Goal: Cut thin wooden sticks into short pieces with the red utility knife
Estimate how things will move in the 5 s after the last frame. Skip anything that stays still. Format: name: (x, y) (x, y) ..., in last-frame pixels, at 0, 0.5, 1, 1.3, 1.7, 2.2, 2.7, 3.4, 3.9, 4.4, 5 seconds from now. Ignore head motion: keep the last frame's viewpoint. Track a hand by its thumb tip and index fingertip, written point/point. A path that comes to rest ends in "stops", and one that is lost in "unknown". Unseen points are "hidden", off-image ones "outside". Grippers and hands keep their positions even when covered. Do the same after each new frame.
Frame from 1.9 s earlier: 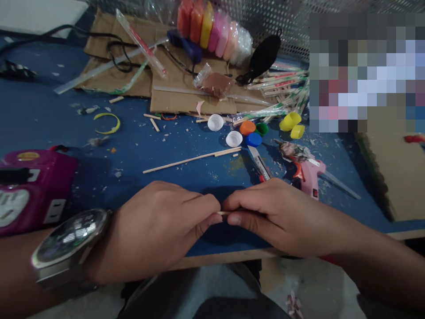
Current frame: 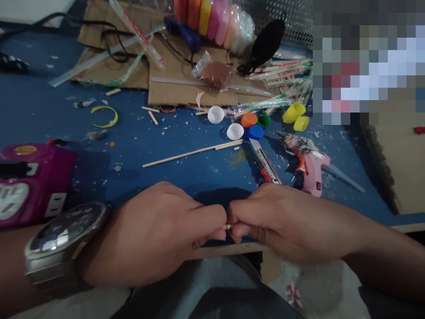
thin wooden stick pieces: (227, 227) (223, 211) (217, 198) (209, 184) (215, 186) (206, 194) (211, 195) (220, 179) (232, 171) (230, 167) (232, 164)
left hand: (201, 218)/(200, 243) (194, 213)/(204, 229) (199, 203)/(201, 221) (199, 186)/(215, 192) (202, 182)/(220, 179) (211, 193)/(211, 182) (215, 191)/(213, 199) (221, 192)/(217, 181) (213, 176)/(223, 167) (215, 163)/(216, 161) (214, 161)/(212, 170)
right hand: (228, 231)/(242, 249) (234, 213)/(241, 228) (225, 199)/(233, 214) (240, 183)/(228, 192) (243, 167)/(220, 158) (222, 194)/(228, 195) (217, 193)/(226, 191) (233, 178)/(230, 184) (244, 172)/(239, 175) (238, 176)/(232, 170) (242, 170)/(243, 176)

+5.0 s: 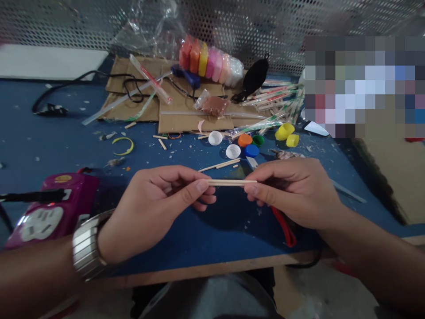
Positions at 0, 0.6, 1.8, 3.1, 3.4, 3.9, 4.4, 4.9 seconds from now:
thin wooden stick pieces: (231, 183) (233, 194) (229, 195) (225, 187) (225, 187) (226, 186) (226, 189) (227, 190)
short wooden stick: (228, 164) (228, 164) (225, 188) hidden hidden hidden hidden hidden
left hand: (216, 181)/(214, 189) (214, 189)/(215, 199) (214, 192)/(214, 199) (213, 185)/(209, 195) (216, 185)/(211, 194) (216, 183)/(212, 189) (219, 187)/(215, 192) (221, 188)/(217, 193)
right hand: (240, 187)/(242, 193) (248, 161)/(237, 162) (243, 188)/(238, 193) (235, 193)/(235, 195) (234, 193)/(236, 198) (236, 200)/(242, 199) (236, 200)/(241, 199) (236, 204)/(245, 200)

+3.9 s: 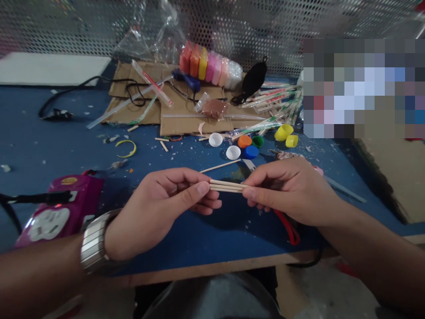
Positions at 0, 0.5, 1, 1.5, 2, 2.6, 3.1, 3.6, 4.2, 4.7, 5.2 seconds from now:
left hand: (217, 183)/(213, 189) (220, 186)/(216, 192) (222, 187)/(218, 193) (226, 191)/(219, 196) (228, 195)/(221, 195) (226, 188)/(219, 192) (224, 189)/(217, 190) (221, 185)/(216, 190) (221, 188)/(217, 193) (224, 189)/(217, 189) (223, 190)/(217, 193)
right hand: (237, 200)/(243, 199) (236, 200)/(242, 199) (237, 203)/(245, 199) (237, 210)/(247, 199) (236, 206)/(247, 198) (233, 205)/(247, 198) (239, 189)/(245, 195) (236, 198)/(242, 193) (234, 199)/(247, 195) stops

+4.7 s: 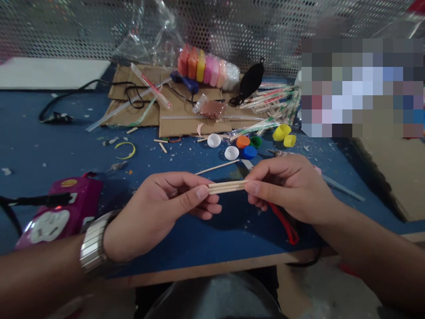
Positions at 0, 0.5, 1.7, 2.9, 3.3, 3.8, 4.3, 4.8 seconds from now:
left hand: (221, 189)/(215, 189) (220, 190)/(214, 194) (222, 189)/(217, 191) (224, 193)/(215, 196) (225, 192)/(215, 199) (219, 189)/(216, 194) stops
right hand: (235, 200)/(248, 194) (233, 199)/(246, 196) (231, 198)/(246, 197) (237, 194)/(249, 201) (239, 193)/(249, 203) (239, 189)/(245, 198) (236, 192)/(243, 198) (237, 195)/(239, 192)

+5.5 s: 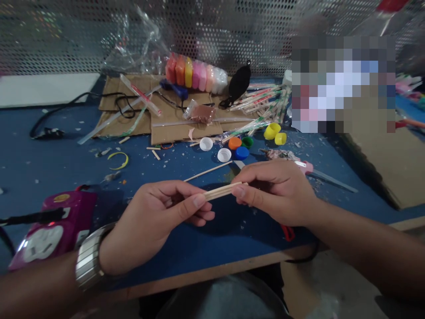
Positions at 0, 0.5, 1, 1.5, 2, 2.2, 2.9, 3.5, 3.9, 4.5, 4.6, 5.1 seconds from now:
thin wooden stick pieces: (221, 191) (227, 206) (219, 213) (210, 207) (213, 205) (213, 207) (217, 206) (222, 204) (219, 213) stops
left hand: (212, 198)/(207, 202) (224, 211)/(218, 219) (218, 220)/(216, 224) (215, 214)/(210, 220) (215, 214)/(209, 222) (213, 214)/(210, 221) (214, 215)/(208, 223) (225, 222)/(217, 231) (222, 216)/(223, 233) (217, 213)/(216, 232) (216, 216)/(217, 231) (226, 225)/(218, 229)
right hand: (224, 195)/(231, 199) (232, 202)/(242, 210) (218, 219)/(238, 226) (208, 213)/(226, 215) (210, 213)/(212, 215) (209, 217)/(213, 217) (207, 217)/(213, 217) (203, 226)/(217, 218) (203, 233)/(220, 214) (201, 228)/(218, 210) (202, 229)/(219, 210) (200, 234)/(218, 212)

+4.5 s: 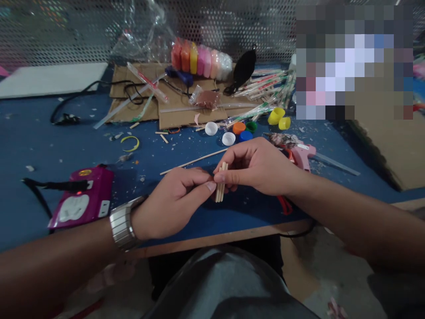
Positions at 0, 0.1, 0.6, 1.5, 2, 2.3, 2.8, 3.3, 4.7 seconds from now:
thin wooden stick pieces: (221, 183) (221, 182) (221, 183) (211, 172) (208, 169) (207, 168) (215, 176) (214, 177) (215, 183)
left hand: (220, 185)/(220, 203) (219, 187)/(221, 202) (229, 195)/(222, 202) (228, 191)/(218, 193) (225, 184)/(216, 194) (223, 181)/(215, 191) (230, 190)/(217, 199) (233, 193)/(219, 200) (227, 197)/(217, 212)
right hand: (207, 191)/(222, 181) (208, 191)/(222, 180) (206, 194)/(221, 181) (217, 186)/(212, 183) (220, 179)/(222, 179) (221, 165)/(227, 151) (211, 181)/(213, 154) (209, 217)/(197, 148) (213, 217)/(194, 166)

